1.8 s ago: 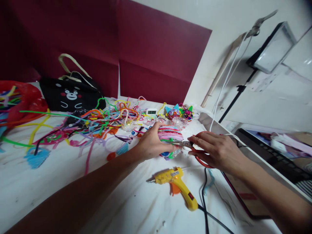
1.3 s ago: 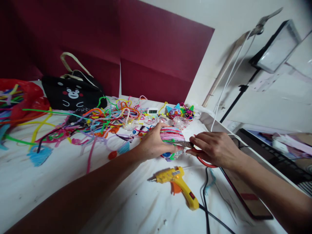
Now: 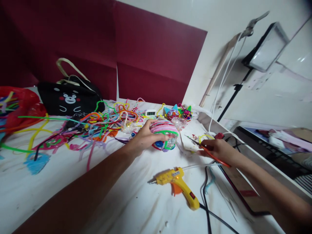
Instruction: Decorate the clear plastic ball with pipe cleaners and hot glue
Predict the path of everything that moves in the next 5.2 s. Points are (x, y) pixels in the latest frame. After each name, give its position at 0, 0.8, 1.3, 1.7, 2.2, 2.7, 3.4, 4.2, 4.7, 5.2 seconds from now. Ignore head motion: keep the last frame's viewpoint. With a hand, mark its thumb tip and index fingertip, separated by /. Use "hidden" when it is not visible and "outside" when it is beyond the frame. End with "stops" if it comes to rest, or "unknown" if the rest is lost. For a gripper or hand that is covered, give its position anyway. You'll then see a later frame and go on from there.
clear plastic ball wrapped in pipe cleaners: (164, 135) (169, 135) (169, 135) (169, 135) (168, 137) (162, 141) (156, 147) stops
red-handled scissors: (204, 148) hidden hidden hidden hidden (190, 155) (190, 155) (190, 155) hidden hidden
yellow hot glue gun: (176, 179) (176, 179) (176, 179) (176, 179) (176, 179) (178, 180) (176, 179) (186, 174) (193, 157) (190, 147)
left hand: (168, 138)/(160, 122) (172, 136)/(162, 121) (172, 135)/(166, 121) (168, 133)/(164, 121) (165, 134)/(165, 124) (158, 136)/(159, 130) (157, 146)/(153, 133) (151, 148)/(151, 134) (152, 147)/(151, 134) (150, 148)/(146, 145)
right hand: (196, 151)/(201, 151) (173, 144)/(179, 127) (171, 141)/(177, 126) (172, 141)/(177, 126) (180, 146)/(184, 134) (183, 191)/(180, 176) (184, 193)/(181, 175) (193, 181)/(189, 172) (200, 172)/(197, 157) (187, 160)/(188, 151)

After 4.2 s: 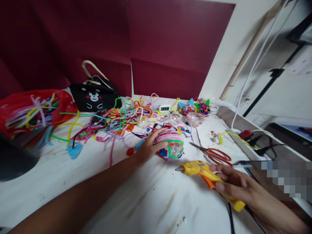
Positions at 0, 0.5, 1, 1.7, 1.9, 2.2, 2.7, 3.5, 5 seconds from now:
yellow hot glue gun: (205, 172) (215, 155) (210, 144) (199, 147) (199, 146) (198, 146) (197, 145) (196, 144) (192, 141)
left hand: (167, 143)/(166, 129) (168, 142)/(167, 129) (166, 143)/(162, 139) (166, 143)/(164, 141) stops
right hand: (214, 180)/(208, 170) (224, 172)/(219, 156) (208, 158)/(207, 148) (198, 159)/(198, 155) (197, 159)/(199, 157) (196, 158)/(197, 156) (196, 156)/(198, 157) (197, 156)/(198, 155) (196, 152)/(203, 156)

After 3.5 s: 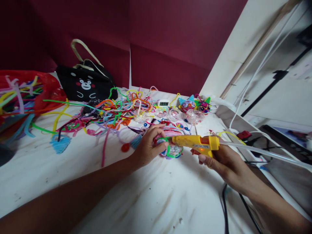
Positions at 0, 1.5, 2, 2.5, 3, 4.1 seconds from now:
yellow hot glue gun: (200, 144) (197, 141) (199, 144) (210, 162) (196, 175) (196, 175)
right hand: (199, 156)/(199, 155) (198, 153)/(205, 156) (200, 155)/(198, 151) (211, 172)/(208, 171) (202, 165)/(198, 164) (173, 145)/(166, 141)

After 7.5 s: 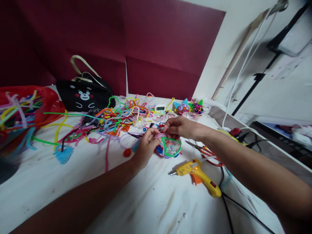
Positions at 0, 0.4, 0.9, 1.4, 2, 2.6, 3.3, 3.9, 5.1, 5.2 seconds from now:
left hand: (161, 140)/(159, 135) (160, 139)/(161, 130) (160, 139)/(162, 130) (163, 140)/(164, 130) (161, 141)/(163, 131) (160, 139)/(163, 131) (161, 138)/(160, 131) (157, 137)/(158, 131) (158, 158)/(158, 127) (157, 160)/(157, 128)
right hand: (167, 130)/(166, 133) (184, 128)/(186, 133) (185, 138)/(185, 143) (185, 138)/(185, 143) (186, 139)/(186, 145) (185, 140)/(186, 145) (194, 137)/(193, 144) (208, 164)/(209, 171) (200, 163)/(196, 154) (193, 159)/(189, 146)

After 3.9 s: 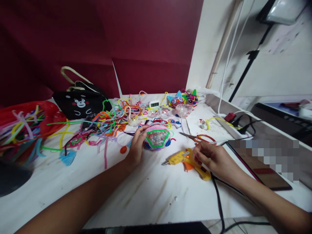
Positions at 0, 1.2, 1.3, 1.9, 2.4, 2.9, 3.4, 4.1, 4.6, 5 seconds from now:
left hand: (146, 133)/(148, 127) (149, 152)/(147, 124) (148, 154)/(147, 124) (145, 146)/(143, 122) (140, 141)/(143, 125) (147, 142)/(149, 131) (148, 139)/(149, 130) (165, 146)/(152, 129) (162, 146)/(152, 129) (162, 147)/(151, 125)
right hand: (195, 152)/(197, 158) (187, 151)/(183, 144) (181, 149)/(177, 137) (169, 145)/(166, 129) (167, 136)/(167, 131) (170, 141)/(170, 138) (169, 145)/(169, 140) (166, 142)/(169, 141) (162, 145)/(169, 141) (179, 144)/(183, 145)

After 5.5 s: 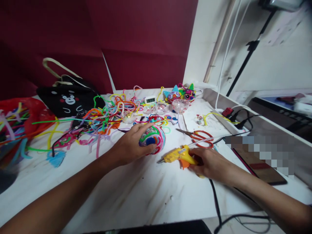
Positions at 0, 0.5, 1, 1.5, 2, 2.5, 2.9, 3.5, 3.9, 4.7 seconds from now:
yellow hot glue gun: (183, 156) (188, 151) (198, 138) (193, 139) (192, 141) (190, 142) (191, 144) (191, 146) stops
right hand: (189, 166)/(192, 164) (198, 162)/(192, 155) (196, 150)/(200, 140) (190, 154)/(192, 141) (189, 154)/(189, 143) (188, 155)/(185, 144) (189, 156)/(186, 147) stops

